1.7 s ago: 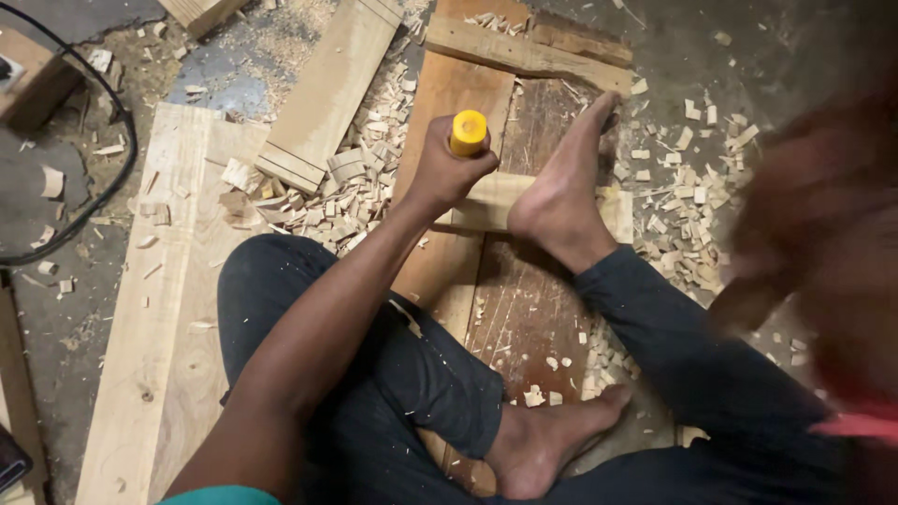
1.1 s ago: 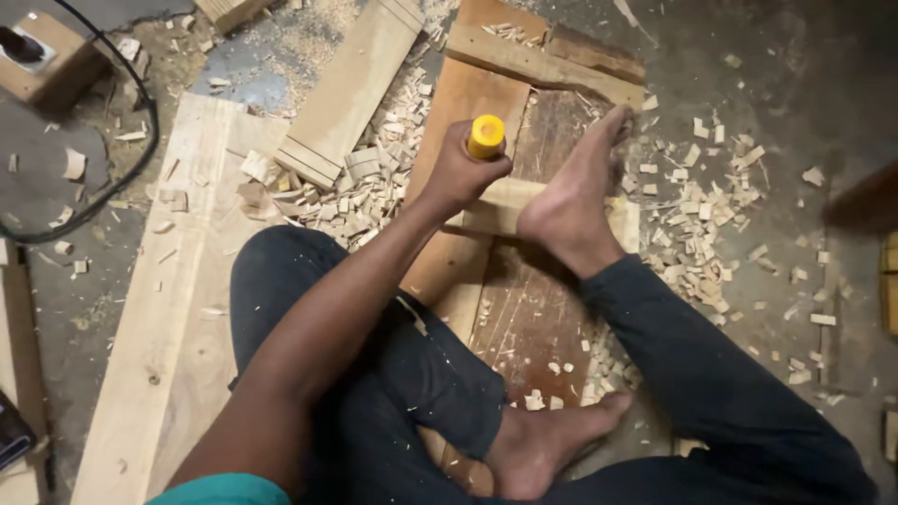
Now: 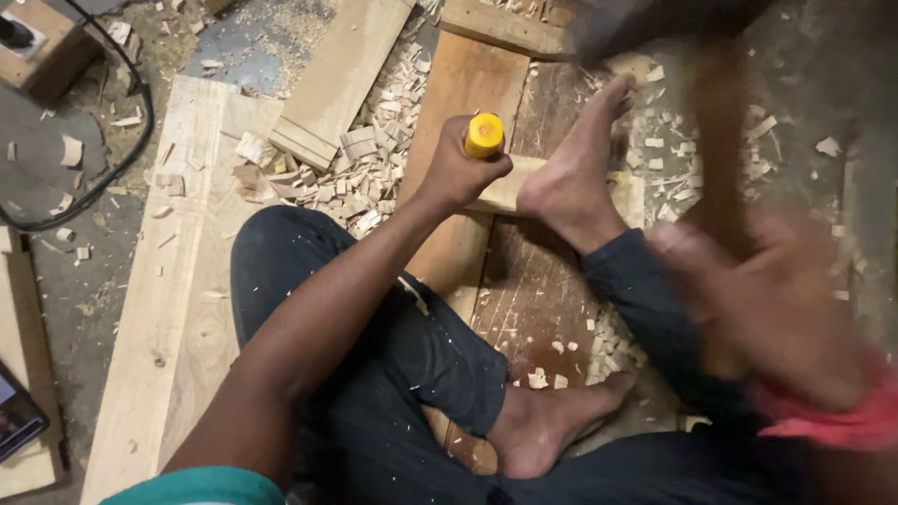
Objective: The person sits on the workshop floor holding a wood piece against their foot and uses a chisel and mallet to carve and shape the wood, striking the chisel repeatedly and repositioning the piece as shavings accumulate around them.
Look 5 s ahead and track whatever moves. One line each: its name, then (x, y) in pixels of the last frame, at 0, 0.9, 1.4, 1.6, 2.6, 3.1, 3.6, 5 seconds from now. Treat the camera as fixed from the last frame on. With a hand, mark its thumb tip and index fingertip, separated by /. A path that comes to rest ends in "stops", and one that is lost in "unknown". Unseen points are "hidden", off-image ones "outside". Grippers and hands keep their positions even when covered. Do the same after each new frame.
yellow-handled chisel: (483, 137) (481, 143) (392, 139) (400, 138) (414, 138) (411, 144) (420, 148) (426, 168)
wooden-handled hammer: (716, 140) (662, 140) (646, 157) (573, 93) (317, 15) outside (236, 34) (390, 96)
left hand: (509, 158)/(496, 151) (507, 170)/(496, 161) (367, 99)/(371, 109) (383, 109)/(377, 109) (410, 115)/(403, 116) (402, 118)/(398, 122) (417, 127)/(410, 126) (419, 138)/(414, 141)
right hand: (610, 245)/(680, 199) (560, 196)/(604, 156) (620, 184)/(622, 193) (574, 132)/(582, 147) outside (332, 50)/outside (328, 67)/(285, 50) (408, 100)/(362, 77)

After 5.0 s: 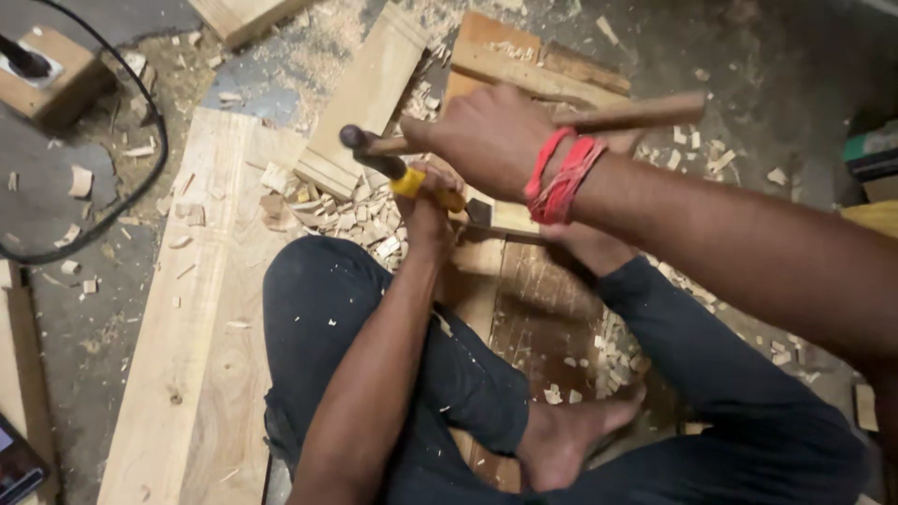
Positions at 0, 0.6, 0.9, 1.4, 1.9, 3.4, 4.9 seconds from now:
yellow-handled chisel: (441, 196) (332, 164) (340, 190) (346, 190) (308, 195) (527, 307) (515, 334)
wooden-handled hammer: (470, 135) (539, 368) (521, 367) stops
short pale wood plank with notched end: (533, 220) (533, 220) (552, 213) (553, 226) (592, 337) hidden hidden
short pale wood plank with mortise slot: (246, 17) (246, 17) (246, 17) (246, 17) (246, 17) (246, 17) (439, 108)
left hand: (434, 169)/(429, 171) (385, 174)/(373, 159) (390, 198)/(380, 179) (389, 200)/(379, 182) (328, 207)/(313, 194) (495, 323)/(528, 292) (395, 163)/(391, 185)
right hand: (442, 135)/(398, 114) (528, 346)/(532, 337) (511, 248)/(527, 207) (547, 222)/(537, 197) (627, 344)/(586, 326) (552, 248)/(543, 240) (511, 303)/(515, 291)

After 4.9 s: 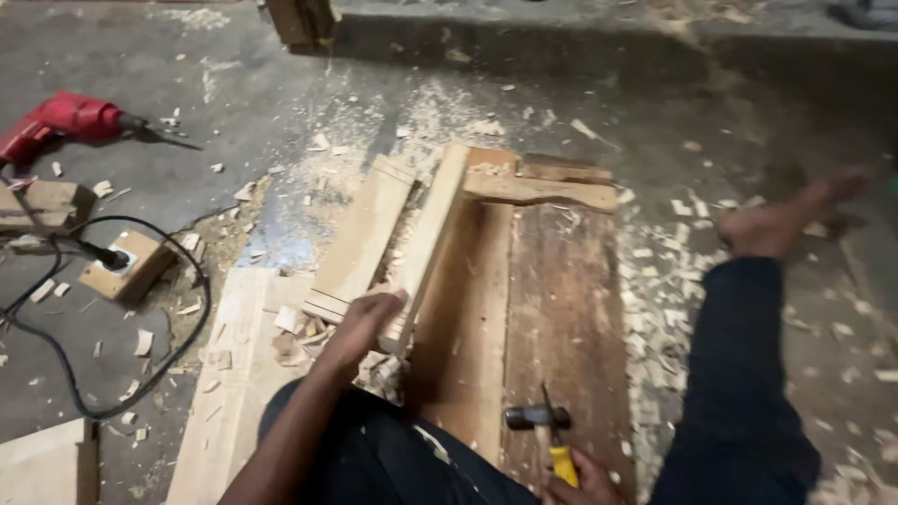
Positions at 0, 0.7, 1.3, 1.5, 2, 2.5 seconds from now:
yellow-handled chisel: (560, 452) (582, 450) (582, 445) (573, 419) (553, 293) (567, 301)
wooden-handled hammer: (544, 452) (544, 452) (544, 452) (552, 465) (539, 340) (541, 315)
short pale wood plank with mortise slot: (427, 245) (539, 325) (414, 269) (468, 275) stops
left hand: (401, 295)/(405, 311) (515, 393)/(479, 383) (426, 341)/(398, 348) (472, 343)/(444, 345) (358, 464)/(322, 441) outside
right hand: (550, 415)/(553, 401) (568, 450)/(571, 440) (560, 448)/(564, 432) (553, 421)/(557, 405) (543, 303)/(557, 289) (542, 314)/(567, 310)

